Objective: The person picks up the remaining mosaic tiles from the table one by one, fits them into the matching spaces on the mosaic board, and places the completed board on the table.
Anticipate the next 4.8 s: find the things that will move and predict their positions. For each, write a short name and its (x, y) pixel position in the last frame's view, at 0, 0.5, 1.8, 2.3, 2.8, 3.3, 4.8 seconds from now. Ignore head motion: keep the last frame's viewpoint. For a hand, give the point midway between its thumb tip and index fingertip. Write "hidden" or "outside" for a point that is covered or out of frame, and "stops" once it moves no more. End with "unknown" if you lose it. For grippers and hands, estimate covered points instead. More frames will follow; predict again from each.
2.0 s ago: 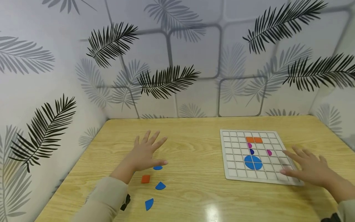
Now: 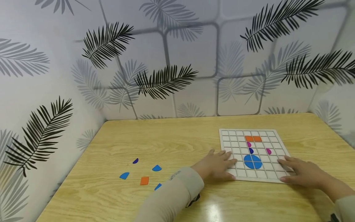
white grid mosaic board: (255, 153) (255, 153) (243, 155) (233, 156) (226, 157) (221, 158) (215, 160)
left hand: (234, 164) (234, 164) (222, 166) unknown
right hand: (272, 165) (272, 165) (260, 167) (254, 168) (248, 168) (244, 169) (242, 172)

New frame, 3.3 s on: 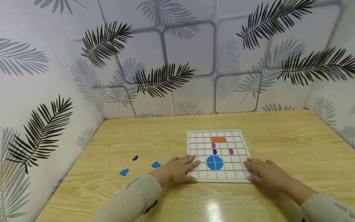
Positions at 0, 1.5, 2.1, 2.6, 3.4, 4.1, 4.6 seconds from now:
white grid mosaic board: (219, 154) (212, 156) stops

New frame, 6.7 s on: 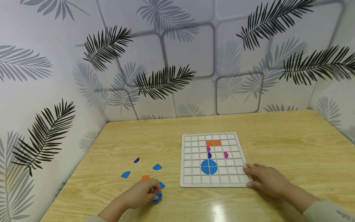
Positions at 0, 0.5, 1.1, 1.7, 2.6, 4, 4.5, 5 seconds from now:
blue quarter-circle tile: (158, 197) (169, 191) (183, 183) (198, 175) (220, 171) (232, 168) stops
left hand: (161, 189) (174, 183) (187, 176) (200, 168) (221, 164) (231, 161) stops

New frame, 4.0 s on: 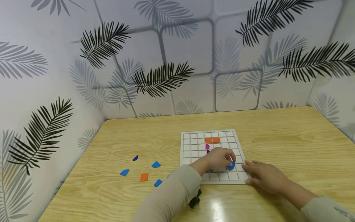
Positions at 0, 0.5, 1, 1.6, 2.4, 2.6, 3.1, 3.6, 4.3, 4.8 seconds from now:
left hand: (230, 159) (230, 159) (230, 160) (230, 161) (227, 156) (224, 157) (214, 156) (203, 156) (183, 157) (165, 157)

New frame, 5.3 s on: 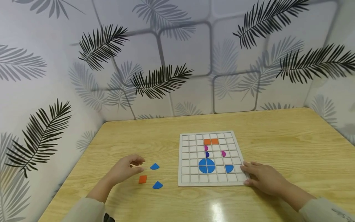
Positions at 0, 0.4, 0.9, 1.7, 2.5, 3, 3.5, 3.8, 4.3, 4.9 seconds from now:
blue quarter-circle tile: (123, 174) (123, 174) (123, 174) (124, 174) (126, 172) (136, 167) (152, 163) (158, 161) (173, 158) (192, 161)
left hand: (149, 160) (138, 162) (132, 166) (131, 169) (133, 167) (142, 162) (158, 158) (163, 156) (177, 152) (194, 154)

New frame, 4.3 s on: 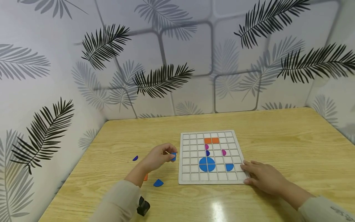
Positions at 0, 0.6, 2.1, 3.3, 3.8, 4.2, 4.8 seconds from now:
blue quarter-circle tile: (174, 157) (192, 159) (221, 165) stops
left hand: (177, 151) (194, 152) (218, 158) (221, 162) stops

